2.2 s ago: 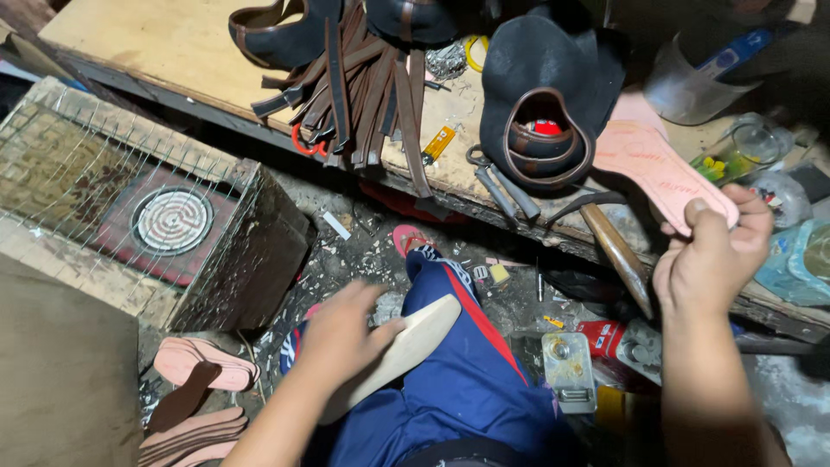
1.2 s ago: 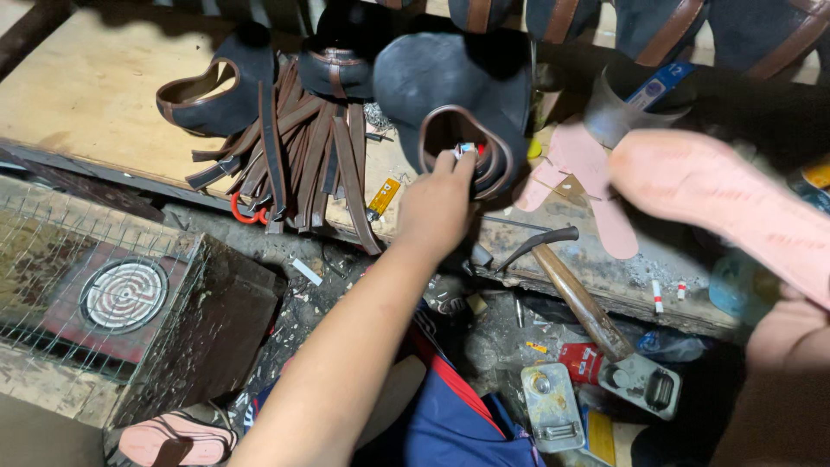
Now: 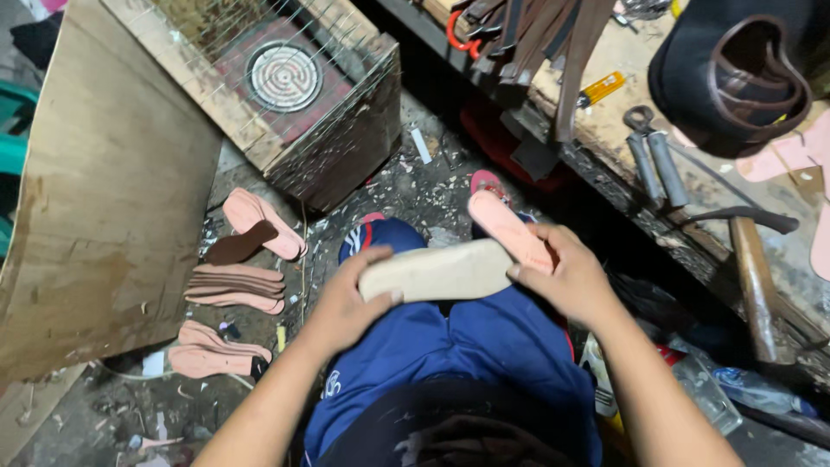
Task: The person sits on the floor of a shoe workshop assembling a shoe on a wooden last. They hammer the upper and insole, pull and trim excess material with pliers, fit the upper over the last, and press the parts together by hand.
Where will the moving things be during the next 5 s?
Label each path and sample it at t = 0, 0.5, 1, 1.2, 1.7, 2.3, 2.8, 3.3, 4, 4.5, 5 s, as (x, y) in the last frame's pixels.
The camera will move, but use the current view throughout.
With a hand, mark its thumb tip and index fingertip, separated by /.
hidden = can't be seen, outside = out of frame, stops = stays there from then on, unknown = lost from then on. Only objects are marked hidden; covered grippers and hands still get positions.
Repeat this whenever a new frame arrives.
pink insole: (511, 233) (456, 258) (457, 256) (454, 259) (424, 285) (419, 283) (456, 260) (453, 257) (445, 265) (457, 271) (459, 271)
wooden shoe last: (438, 274) (433, 241) (430, 242) (439, 238) (414, 257) (412, 255) (449, 282) (429, 277) (428, 251) (455, 251) (456, 252)
left hand: (400, 296)/(389, 249) (407, 291)/(404, 232) (408, 287)/(398, 235) (404, 263)/(404, 234) (351, 289)/(355, 257) (348, 285)/(351, 255) (398, 251)/(397, 234) (408, 282)/(404, 232) (407, 294)/(404, 247) stops
right hand: (516, 272)/(528, 230) (460, 292)/(446, 242) (458, 295)/(439, 241) (470, 285)/(467, 225) (506, 298)/(514, 273) (505, 289)/(516, 274) (503, 278)/(510, 232) (444, 289)/(444, 240) (436, 298)/(438, 246) (651, 84)/(649, 71) (626, 87)/(630, 78)

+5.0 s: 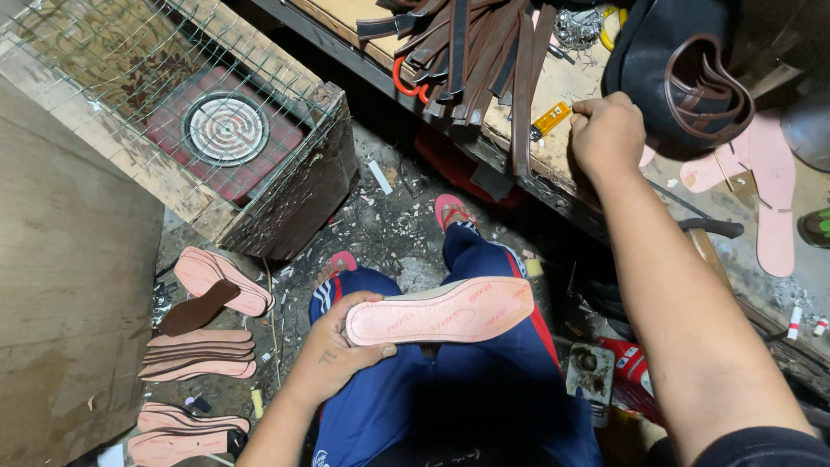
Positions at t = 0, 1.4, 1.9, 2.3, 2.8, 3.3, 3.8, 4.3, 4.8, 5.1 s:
pink insole: (441, 314) (471, 319) (471, 318) (471, 318) (467, 319) (464, 320) (430, 320) (439, 314) (451, 310) (451, 313)
wooden shoe last: (434, 293) (465, 293) (462, 293) (462, 292) (456, 294) (452, 295) (417, 303) (429, 294) (443, 326) (446, 320)
wooden-handled hammer: (707, 249) (707, 249) (707, 249) (707, 249) (707, 249) (707, 249) (707, 249) (723, 267) (450, 332) (432, 340)
left hand: (390, 353)/(383, 301) (410, 359)/(402, 304) (412, 353)/(402, 312) (406, 359)/(400, 307) (408, 357)/(397, 307) (403, 357)/(397, 307) (396, 359)/(386, 307) (391, 351)/(379, 301) (398, 347)/(389, 299) (398, 349)/(389, 299)
right hand: (572, 111)/(573, 102) (381, 344)/(386, 337) (362, 352)/(372, 339) (369, 352)/(369, 337) (365, 352)/(367, 342) (361, 350)/(363, 343) (454, 321)/(452, 282) (714, 301)/(747, 298) (455, 367)/(457, 345) (443, 370)/(444, 346)

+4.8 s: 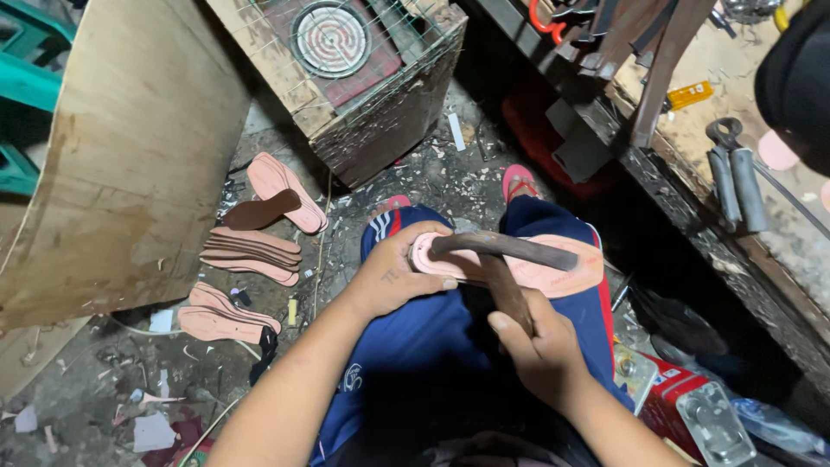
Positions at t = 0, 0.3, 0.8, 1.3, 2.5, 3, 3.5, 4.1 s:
pink insole: (512, 266) (511, 268) (508, 262) (491, 265) hidden hidden hidden (513, 266)
wooden shoe last: (499, 279) (504, 273) (492, 280) (486, 286) (540, 332) (538, 288) (524, 282) (498, 268)
wooden-handled hammer: (506, 285) (488, 286) (521, 294) (731, 265) (820, 303) stops
left hand: (450, 285)/(452, 239) (450, 287)/(452, 239) (446, 289)/(449, 242) (433, 289)/(434, 236) (512, 351)/(570, 297) (503, 213)/(586, 260) (545, 244)/(567, 262) (500, 296)/(537, 233)
right hand: (498, 322)/(503, 303) (487, 320)/(493, 299) (483, 318)/(486, 303) (703, 314)/(747, 301) (593, 286)/(631, 223) (587, 175)/(573, 176) (589, 189)/(566, 185) (567, 296)/(573, 259)

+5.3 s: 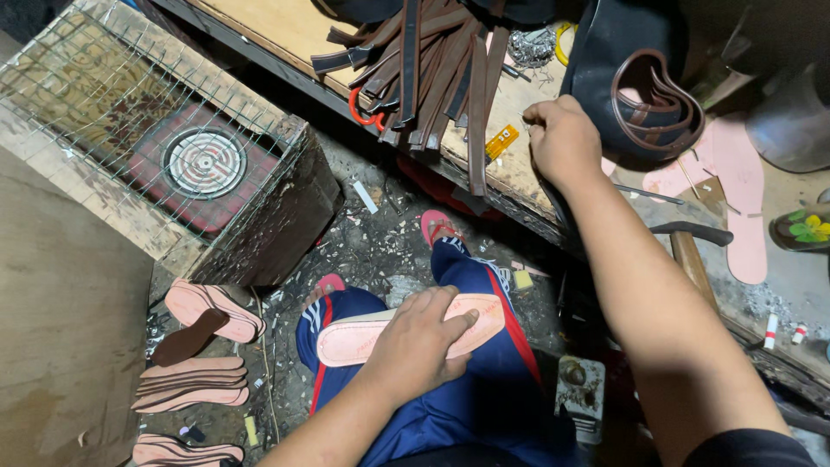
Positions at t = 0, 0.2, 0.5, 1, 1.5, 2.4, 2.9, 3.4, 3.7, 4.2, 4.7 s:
wooden-handled hammer: (689, 262) (689, 262) (689, 262) (689, 262) (689, 262) (689, 262) (689, 262) (695, 272) (542, 355) (533, 354) (531, 353)
left hand: (463, 364)/(476, 314) (463, 364)/(476, 314) (464, 366)/(476, 315) (466, 365)/(479, 314) (467, 360)/(476, 311) (461, 346)/(458, 316) (465, 322)/(465, 316) (465, 323)/(464, 321) (467, 324)/(465, 321) (470, 324)/(466, 320) (473, 355)/(465, 306)
right hand: (527, 118)/(520, 106) (516, 123)/(519, 116) (526, 111)/(533, 112) (519, 125)/(527, 125) (535, 164)/(539, 154) (477, 317)/(483, 306) (492, 333)/(484, 319) (680, 311)/(717, 287) (547, 391)/(561, 359) (528, 386)/(536, 359) (527, 383)/(536, 359)

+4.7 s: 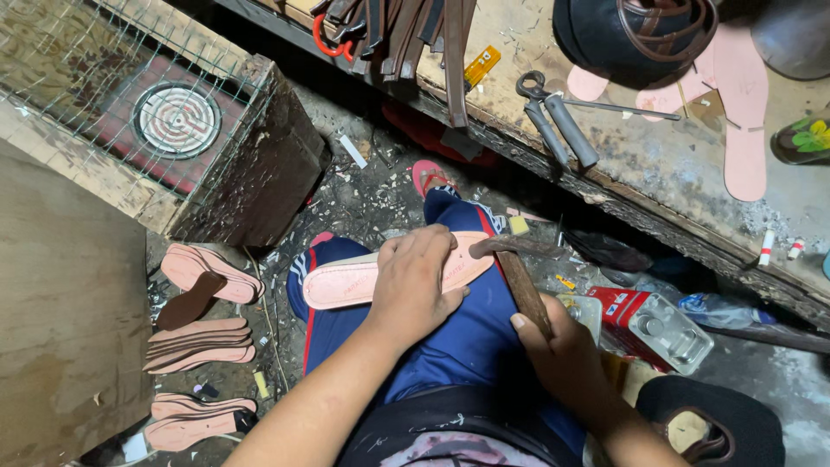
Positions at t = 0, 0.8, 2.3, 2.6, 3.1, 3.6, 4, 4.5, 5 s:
wooden shoe last: (371, 258) (373, 258) (430, 334) (421, 345) (443, 263) (386, 282) (380, 284) (389, 280) (386, 279)
wooden-handled hammer: (521, 288) (507, 295) (693, 187) stops
left hand: (463, 294)/(452, 245) (462, 290)/(452, 235) (429, 310)/(441, 274) (424, 325)/(431, 287) (388, 300)/(403, 274) (317, 300)/(311, 276) (314, 296)/(311, 276) (335, 301)/(316, 282) (293, 285)/(287, 275)
right hand: (519, 318)/(529, 296) (508, 327)/(515, 300) (445, 286)/(465, 219) (413, 284)/(428, 238) (494, 203)/(492, 195) (466, 265)/(478, 266) (606, 96)/(628, 77) outside outside

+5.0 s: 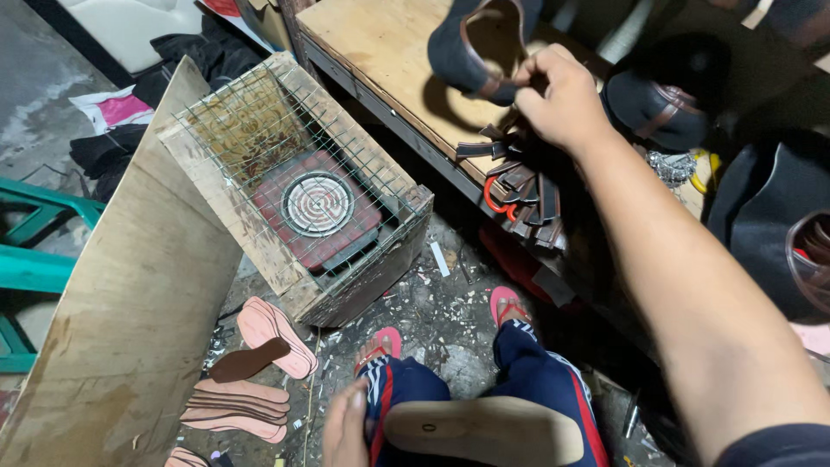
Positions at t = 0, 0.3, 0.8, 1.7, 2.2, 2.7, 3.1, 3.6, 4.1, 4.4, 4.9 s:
wooden shoe last: (484, 429) (484, 429) (484, 429) (484, 429) (484, 429) (480, 452) outside outside stops
black shoe upper with brown trim: (482, 45) (416, 94) (389, 141) (209, 357) (315, 361) (393, 366) (399, 379) (482, 421) (528, 439) (538, 430) (533, 426)
left hand: (366, 387)/(361, 372) (424, 292)/(380, 253) (407, 232)/(374, 204) (166, 425)/(201, 399) (239, 416)/(273, 381) (306, 410)/(349, 384) (312, 420)/(341, 390) outside/(380, 396) outside/(405, 435) outside/(426, 415) (431, 466)/(431, 422)
right hand: (517, 91)/(519, 76) (477, 198)/(477, 177) (506, 241)/(510, 218) (568, 338)/(560, 327) (533, 369)/(522, 351) outside/(484, 395) outside/(494, 377) (608, 405)/(607, 387) (686, 432)/(690, 412) (676, 411)/(676, 380) (684, 409)/(657, 378)

